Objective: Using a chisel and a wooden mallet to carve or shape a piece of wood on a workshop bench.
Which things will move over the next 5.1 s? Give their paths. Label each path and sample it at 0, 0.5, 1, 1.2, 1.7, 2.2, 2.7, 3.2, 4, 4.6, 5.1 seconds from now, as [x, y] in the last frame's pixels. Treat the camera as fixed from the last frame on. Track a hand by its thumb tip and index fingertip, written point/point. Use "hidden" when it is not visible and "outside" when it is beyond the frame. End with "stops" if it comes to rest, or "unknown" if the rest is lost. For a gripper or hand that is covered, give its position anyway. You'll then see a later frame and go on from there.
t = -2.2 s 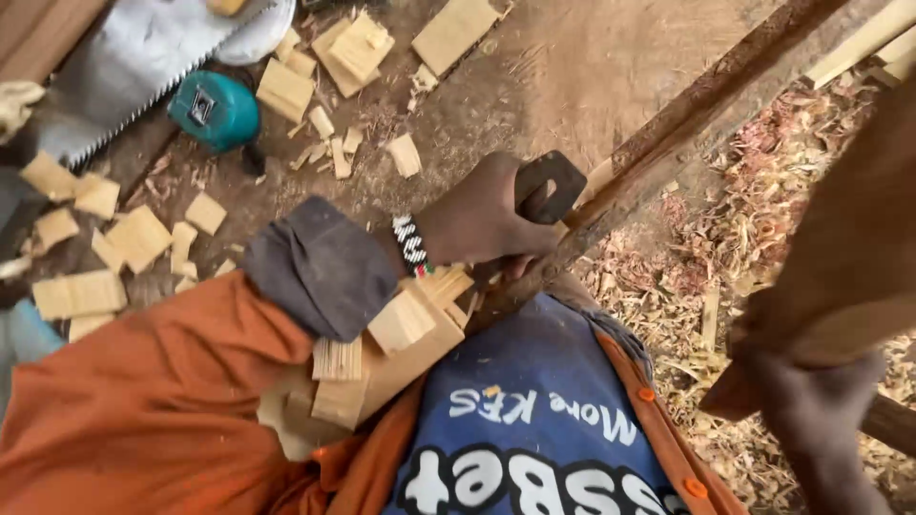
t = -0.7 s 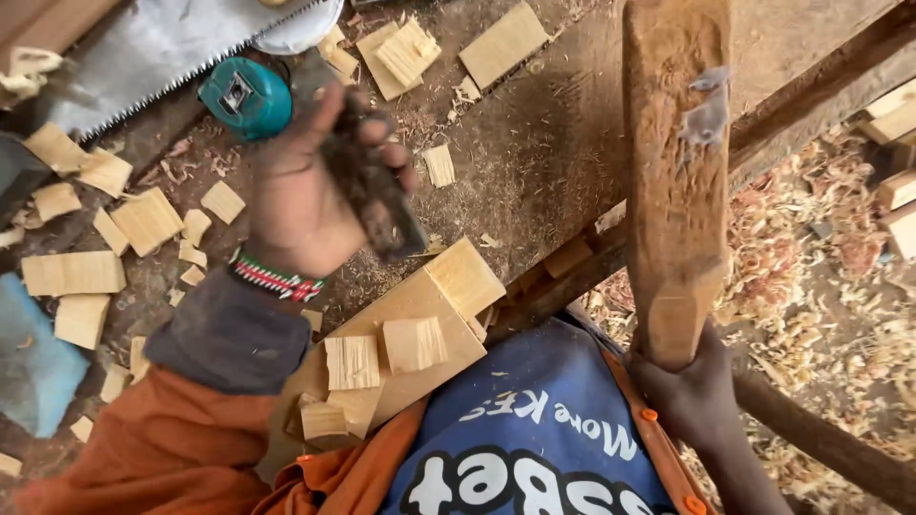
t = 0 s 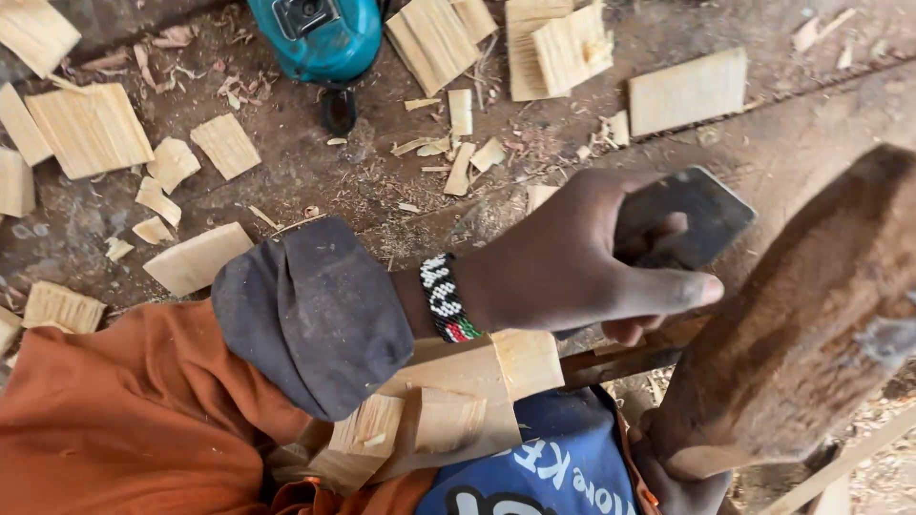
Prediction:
flat slotted metal chisel blade: [661, 240] [663, 234] [703, 252] [728, 295] [717, 319] [726, 288] [726, 305] [692, 306] [681, 286] [667, 295] [399, 275]
large wooden mallet: [794, 322] [792, 332] [796, 326] [802, 336] [784, 309] [782, 302] [815, 312] [830, 300] [812, 419] [814, 382] [718, 281]
left hand: [715, 299]/[682, 267] [714, 287]/[689, 270] [732, 308]/[687, 295] [731, 355]/[703, 331] [699, 374]/[675, 350] [734, 350]/[706, 332] [715, 361]/[698, 342] [682, 347]/[665, 322] [672, 351]/[640, 328] [660, 343]/[639, 318] [432, 395]/[401, 408]
right hand: [637, 440]/[657, 421] [630, 437]/[652, 419] [627, 433]/[647, 416] [627, 433]/[645, 417] [618, 431]/[633, 419] [620, 419]/[632, 411] [660, 448]/[691, 423] [676, 449]/[712, 418] [693, 451]/[733, 421] [695, 437]/[705, 425] [621, 425]/[638, 405]

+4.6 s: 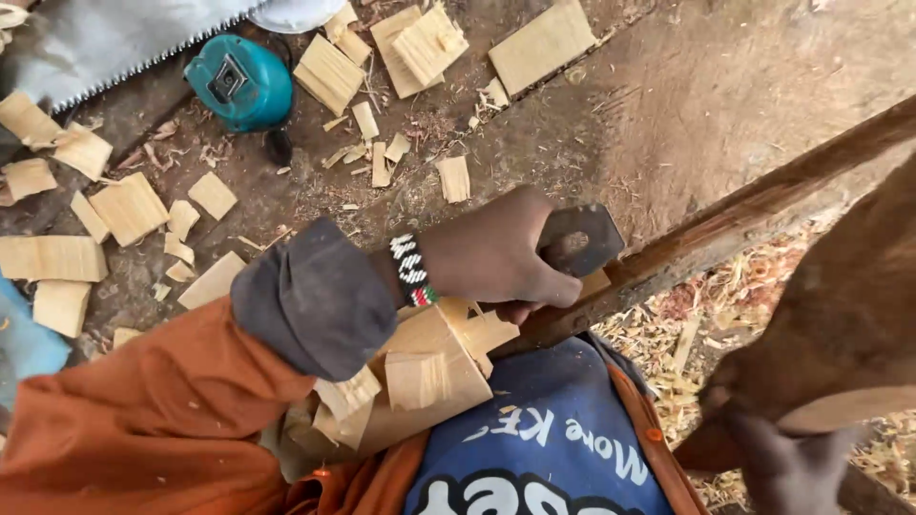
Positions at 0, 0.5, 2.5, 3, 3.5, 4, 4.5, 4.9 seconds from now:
flat slotted metal chisel blade: [570, 246] [155, 229] [527, 227] [572, 246] [530, 289] [561, 247] [524, 282] [354, 184]
large wooden mallet: [837, 315] [706, 233] hidden [820, 432] [882, 255] [888, 221] [616, 240] [695, 197]
left hand: [573, 292]/[554, 274] [219, 310]/[220, 329] [542, 267]/[535, 259] [576, 307]/[555, 287] [544, 342]/[546, 308] [579, 298]/[553, 284] [528, 334]/[522, 314] [252, 11]/[273, 84]
right hand: [715, 402]/[728, 389] [639, 405]/[659, 383] unknown

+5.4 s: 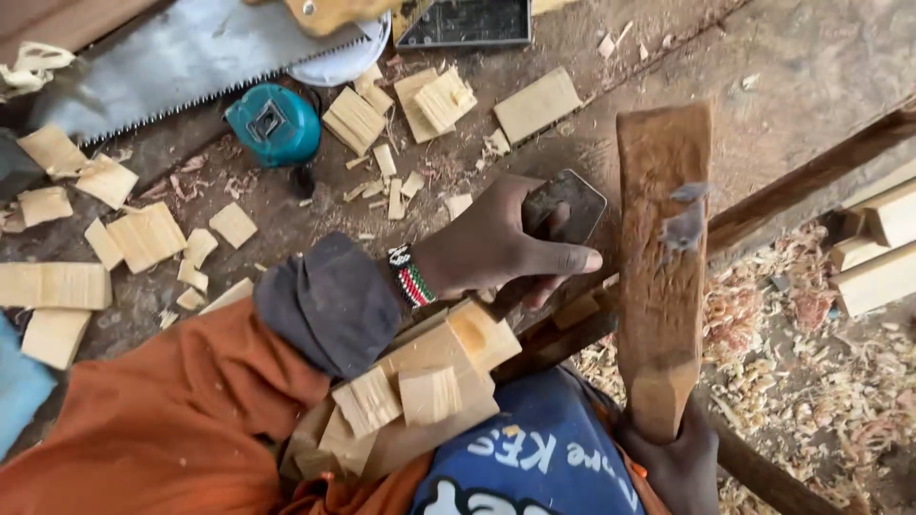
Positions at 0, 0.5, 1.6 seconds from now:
flat slotted metal chisel blade: [551, 229] [566, 232] [562, 274]
large wooden mallet: [663, 265] [797, 242] [899, 478]
left hand: [589, 266]/[551, 262] [588, 279]/[558, 267] [578, 316]/[563, 294]
right hand: [619, 419]/[648, 392] [677, 425]/[699, 404] [866, 448]/[888, 430]

